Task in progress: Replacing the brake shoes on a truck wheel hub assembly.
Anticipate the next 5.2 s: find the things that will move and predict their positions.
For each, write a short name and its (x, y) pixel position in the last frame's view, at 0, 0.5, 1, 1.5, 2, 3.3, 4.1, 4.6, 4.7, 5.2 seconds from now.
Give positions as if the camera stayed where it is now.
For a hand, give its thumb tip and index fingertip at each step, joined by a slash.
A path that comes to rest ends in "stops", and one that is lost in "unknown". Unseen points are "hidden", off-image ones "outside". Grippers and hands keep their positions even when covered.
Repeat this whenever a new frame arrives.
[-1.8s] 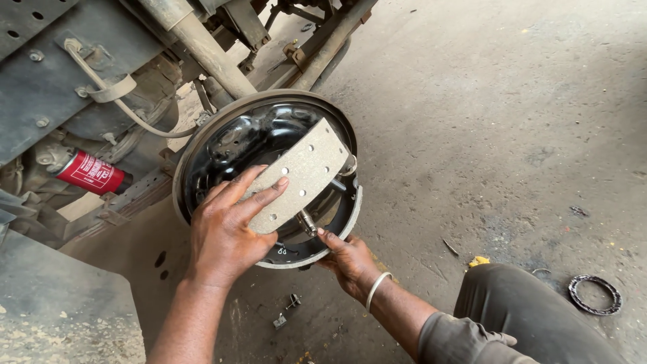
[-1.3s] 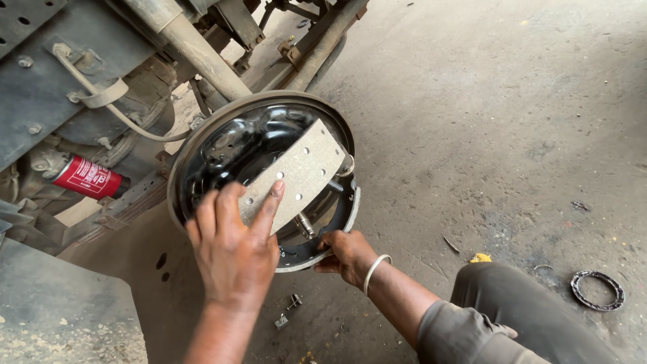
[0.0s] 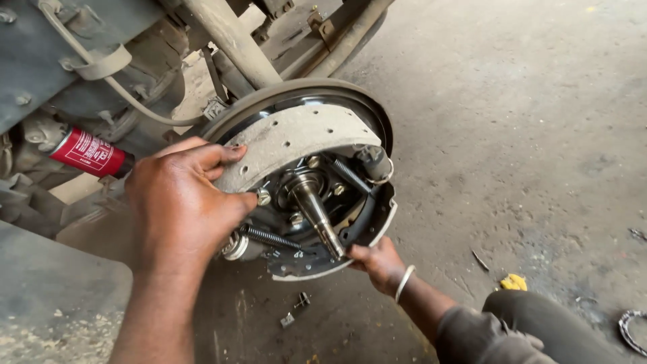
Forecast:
curved brake shoe with grey lining: (295, 135) (300, 131) (307, 139) (289, 147) (267, 153) (266, 155) (260, 156) (257, 153) (261, 149) (269, 146)
left hand: (251, 195)/(241, 153) (253, 196)/(241, 151) (267, 203)/(251, 152) (258, 205)/(221, 182) (255, 196)/(204, 207) (114, 195)/(121, 207) (217, 212)/(191, 200) (240, 210)/(200, 204) (240, 208)/(199, 198) (247, 209)/(204, 198)
right hand: (350, 248)/(347, 241) (342, 236)/(345, 230) (346, 239)/(357, 233) (410, 204)/(421, 177) (328, 151)/(355, 107) (320, 147)/(360, 98) (325, 147)/(360, 104) (320, 146)/(353, 106) (323, 144)/(356, 104) (417, 9)/(397, 43)

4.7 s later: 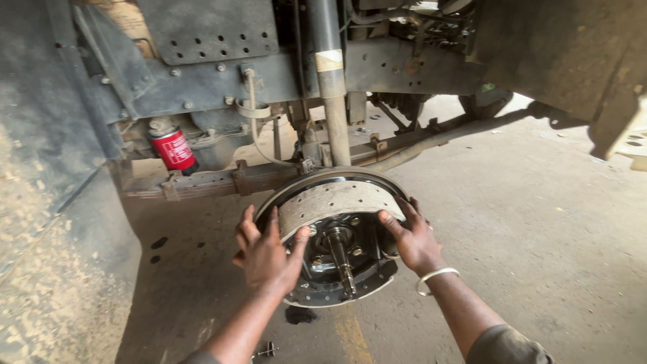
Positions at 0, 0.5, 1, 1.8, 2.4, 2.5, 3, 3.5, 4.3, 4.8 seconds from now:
left hand: (305, 230)/(272, 212) (307, 234)/(274, 214) (307, 232)/(273, 213) (306, 232)/(272, 211) (305, 230)/(271, 211) (307, 233)/(272, 214) (285, 264)/(239, 260) (303, 294)/(295, 275) (207, 332)/(228, 316) (202, 290)/(224, 284)
right hand: (380, 213)/(401, 198) (459, 164)/(436, 174) (423, 157)/(420, 167) (381, 213)/(395, 193) (378, 211)/(394, 193) (378, 212)/(395, 195) (403, 242)/(402, 250) (402, 254)/(377, 260) (410, 264)/(379, 258) (405, 267)/(378, 258)

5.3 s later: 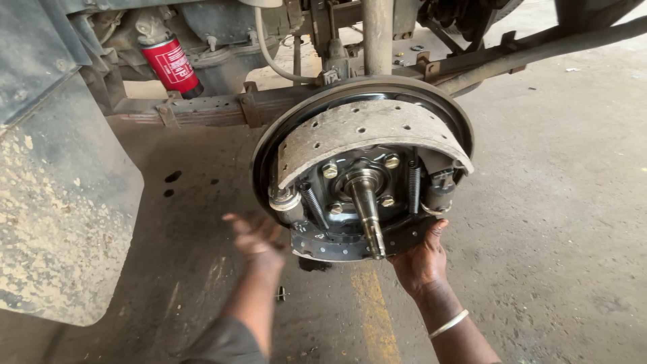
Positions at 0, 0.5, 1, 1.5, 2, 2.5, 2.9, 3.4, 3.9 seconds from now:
left hand: (219, 220)/(251, 214) (213, 220)/(248, 213) (239, 220)/(270, 202) (326, 254)/(313, 235) (320, 248)/(306, 225) (322, 246)/(307, 221) (322, 246)/(302, 216) stops
right hand: (446, 221)/(407, 207) (445, 219)/(406, 207) (445, 218)/(408, 204) (447, 217)/(408, 206) (443, 216)/(406, 210) (445, 214)/(409, 206) (446, 207)/(416, 201) stops

